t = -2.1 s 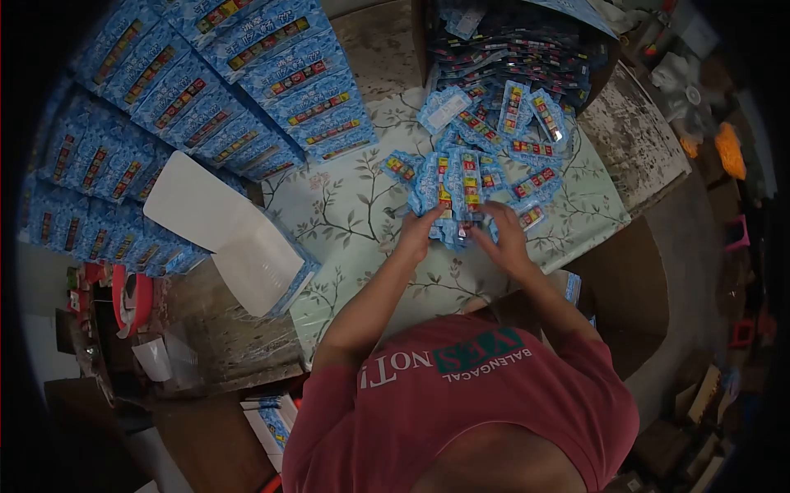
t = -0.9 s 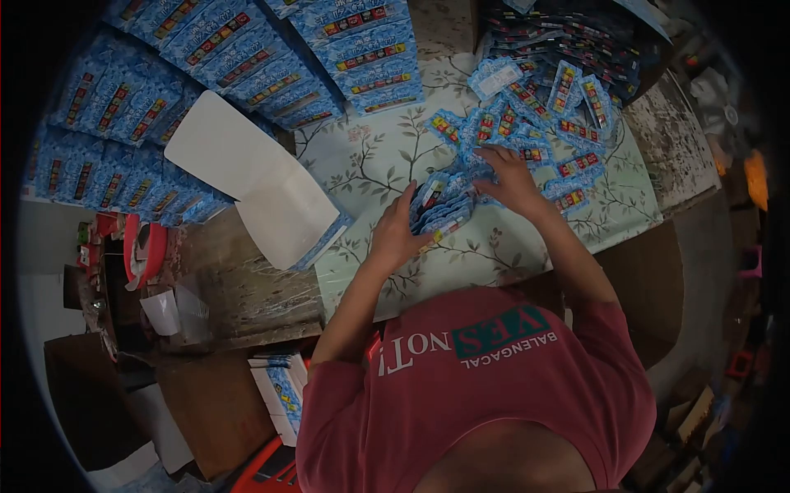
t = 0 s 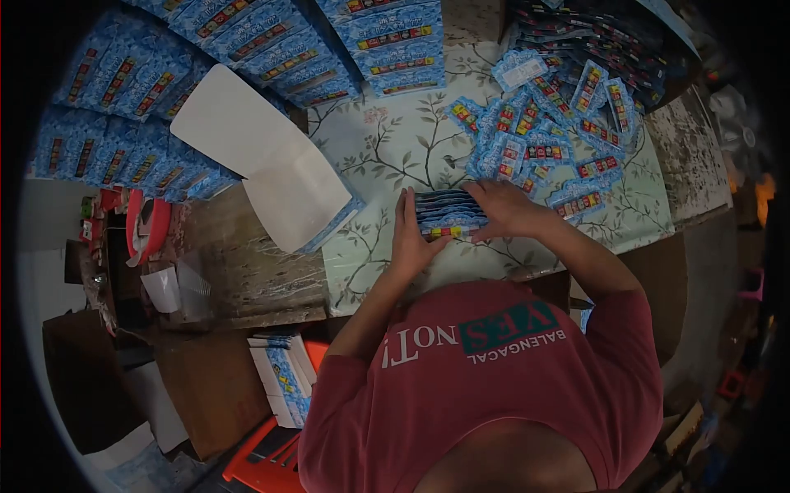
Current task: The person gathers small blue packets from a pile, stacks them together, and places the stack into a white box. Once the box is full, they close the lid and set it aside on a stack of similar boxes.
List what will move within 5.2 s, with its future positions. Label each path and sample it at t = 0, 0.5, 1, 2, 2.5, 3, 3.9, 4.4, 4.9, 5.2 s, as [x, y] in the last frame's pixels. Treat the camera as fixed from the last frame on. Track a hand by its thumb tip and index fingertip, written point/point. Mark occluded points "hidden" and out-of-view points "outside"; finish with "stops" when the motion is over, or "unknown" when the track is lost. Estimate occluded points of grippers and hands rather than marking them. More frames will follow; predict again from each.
blue display box with white interior: [300, 201] [307, 200] [327, 192] [358, 165] stops
stack of blue packets: [448, 214] [390, 142] [340, 218] [378, 195] [382, 184] stops
stack of blue packets: hidden hidden hidden hidden hidden [498, 204] [489, 224] [493, 216] [489, 232] [497, 232]
left hand: [449, 239]/[409, 190] [290, 238]/[282, 224] [299, 234]/[295, 221] [313, 174]/[315, 161] [525, 174]/[500, 129] [487, 224]/[491, 173] [470, 223]/[468, 195] [474, 220]/[471, 210] [469, 237]/[466, 228] [477, 242]/[477, 234]
right hand: [473, 230]/[468, 194] [410, 184]/[421, 131] [348, 234]/[346, 189] [355, 211]/[369, 188] [507, 60]/[526, 40] [503, 133]/[505, 99] [521, 187]/[513, 175] [500, 203]/[499, 193] [474, 147]/[474, 135] [483, 185]/[491, 161]

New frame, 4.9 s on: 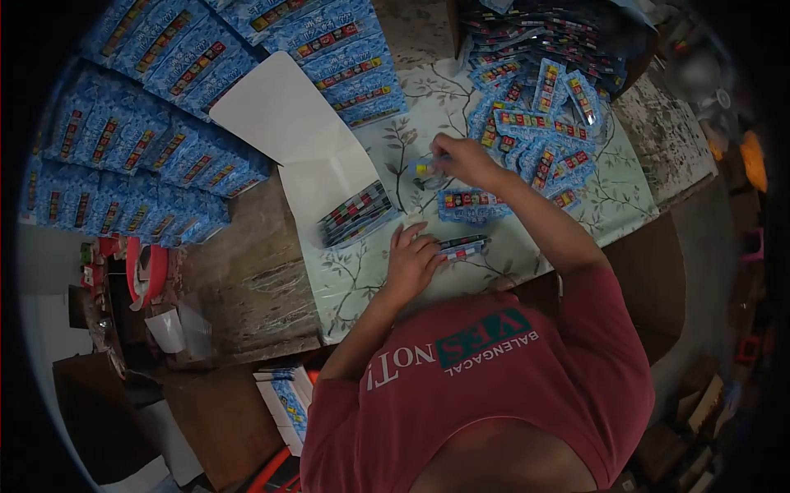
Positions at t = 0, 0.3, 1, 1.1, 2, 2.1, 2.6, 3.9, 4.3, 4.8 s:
stack of blue packets: [460, 248] [469, 246] [480, 236] [479, 234] [476, 234] [476, 234] [481, 240] [349, 149] [334, 188] [344, 191]
left hand: [441, 255]/[437, 247] [450, 258]/[449, 250] [464, 253]/[464, 207] [463, 254]/[463, 210] [463, 254]/[462, 215] [462, 253]/[462, 215] [464, 263]/[465, 214] [359, 216]/[344, 202] stops
right hand: [436, 167]/[436, 155] [452, 203]/[457, 178] [514, 225]/[510, 202] [550, 207]/[561, 179] [492, 169]/[494, 129] [490, 162]/[493, 122] [466, 191]/[470, 191] [374, 192]/[380, 127] [329, 195]/[329, 161] [326, 204]/[331, 179]

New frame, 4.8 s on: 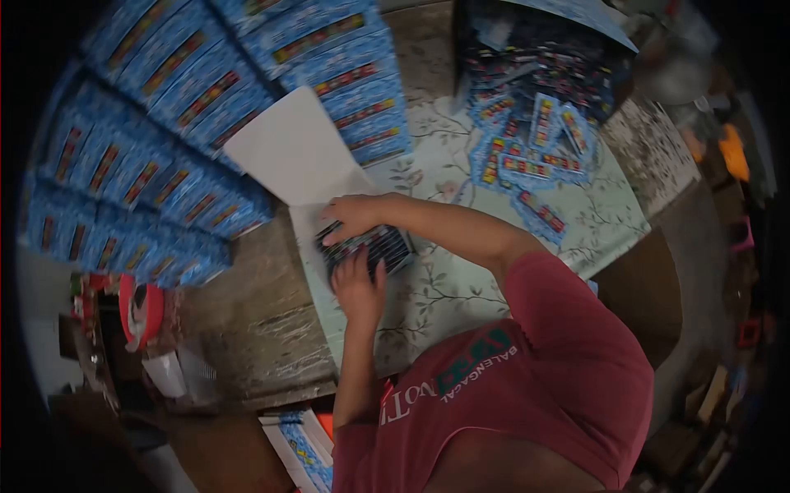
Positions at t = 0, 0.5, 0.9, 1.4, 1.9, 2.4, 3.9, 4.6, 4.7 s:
stack of blue packets: hidden hidden [516, 199] [501, 230] [478, 256] [456, 261] [470, 300] [316, 201] [335, 212]
left hand: [380, 265]/[364, 249] [494, 245]/[493, 222] [498, 206]/[485, 174] [496, 238]/[471, 191] [473, 271]/[472, 268] [438, 272]/[434, 270] [460, 318]/[455, 308] [316, 266]/[293, 260] [319, 265]/[298, 257]
right hand: [341, 248]/[342, 222] [574, 127]/[596, 124] [518, 165]/[521, 150] [514, 218]/[516, 208] [500, 226]/[498, 214] [433, 199]/[430, 167] [489, 309]/[484, 287] [341, 202]/[327, 178] [348, 205]/[335, 183]

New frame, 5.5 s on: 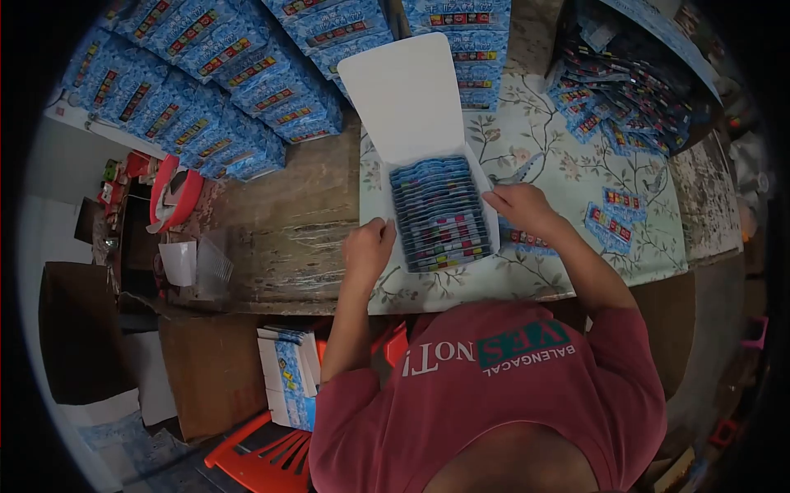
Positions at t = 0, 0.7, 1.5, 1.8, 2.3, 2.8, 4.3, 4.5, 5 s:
small bunch of blue packets: [527, 238] [534, 262] [542, 220] [439, 255] hidden hidden hidden hidden hidden
left hand: [390, 225]/[381, 234] [470, 289]/[454, 237] [459, 301]/[452, 263] [457, 304]/[452, 273] [400, 201]/[395, 186] [423, 231]/[407, 207] [432, 281]/[435, 246] [444, 274]/[407, 228] unknown
right hand: [488, 195]/[501, 201] [538, 291]/[541, 262] [557, 225]/[558, 215] [457, 238]/[454, 229] [462, 168]/[463, 157] [459, 208]/[465, 177] [475, 272]/[462, 254] [483, 242]/[488, 206] unknown

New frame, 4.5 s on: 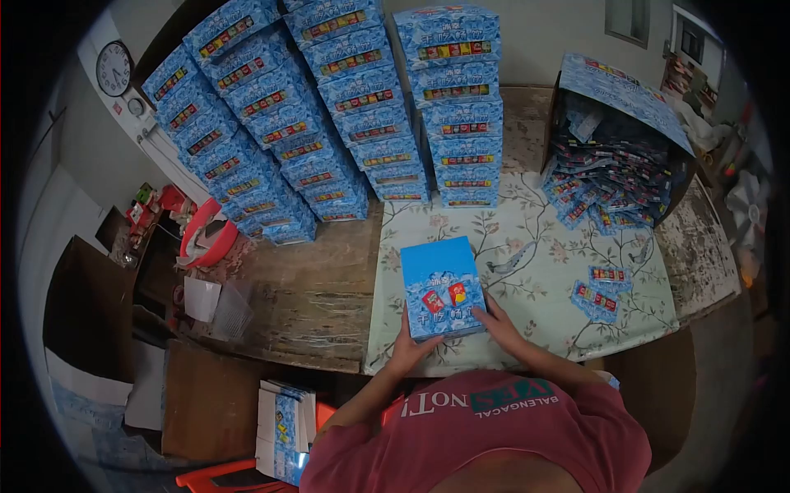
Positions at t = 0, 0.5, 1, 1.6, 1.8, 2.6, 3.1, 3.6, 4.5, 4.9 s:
blue display box with white interior: [442, 290] [494, 23] outside [423, 0] stops
blue display box with white interior: hidden hidden hidden [586, 432] [586, 432] [580, 430] [602, 422] [666, 391] [396, 231] [512, 240]
blue display box with white interior: hidden hidden hidden hidden hidden [614, 437] [609, 435] [648, 410] [403, 268] [332, 260]
left hand: [441, 339]/[413, 300] [474, 95]/[406, 20] [408, 7]/outside [449, 326]/[448, 307] [536, 360]/[549, 339] [572, 364]/[592, 344] [573, 363]/[595, 343] [626, 370]/[637, 313] [341, 267]/[340, 258] [277, 250]/[257, 250]
right hand: [475, 312]/[480, 283] [587, 37]/[566, 15] outside [683, 350]/[683, 345] [632, 415]/[630, 417] [559, 400]/[559, 397] [591, 422]/[592, 417] [688, 344]/[689, 340] [420, 231]/[421, 228] [524, 266]/[527, 263]

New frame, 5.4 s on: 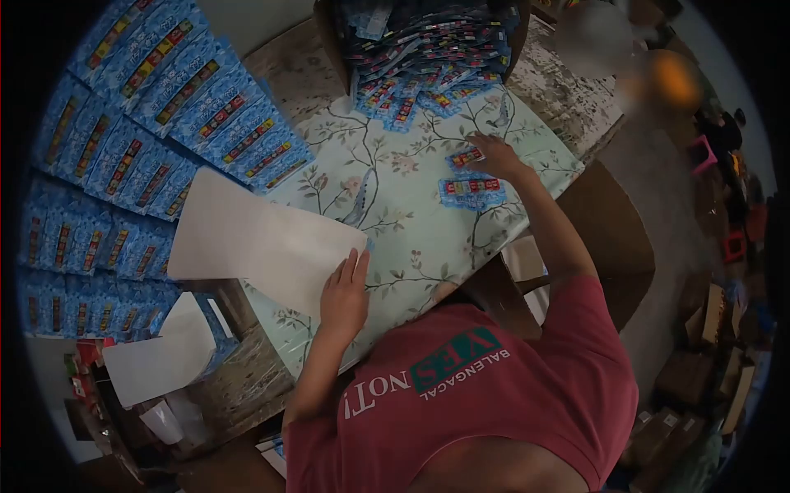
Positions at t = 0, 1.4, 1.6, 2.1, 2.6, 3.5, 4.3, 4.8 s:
small bunch of blue packets: [470, 179] [469, 180] [466, 180] [433, 184] [404, 198] [412, 214] stops
blue display box with white interior: [309, 259] [265, 253] stops
large blue carton of packets: [426, 35] [426, 35] [426, 35] [426, 35] [426, 35] [426, 23] [441, 51] [441, 51]
left hand: [369, 289]/[365, 253] [453, 215]/[453, 211] [453, 209]/[454, 208] [413, 202]/[407, 203] [399, 192]/[401, 194] [341, 68]/[337, 85] [415, 187]/[390, 159] [410, 235]/[392, 199]
right hand: [470, 162]/[470, 137] [487, 170]/[493, 156] [482, 171]/[483, 166] [458, 175]/[451, 179] [433, 168]/[435, 177] [514, 61]/[516, 68] [483, 63]/[486, 73] [461, 73]/[475, 82]

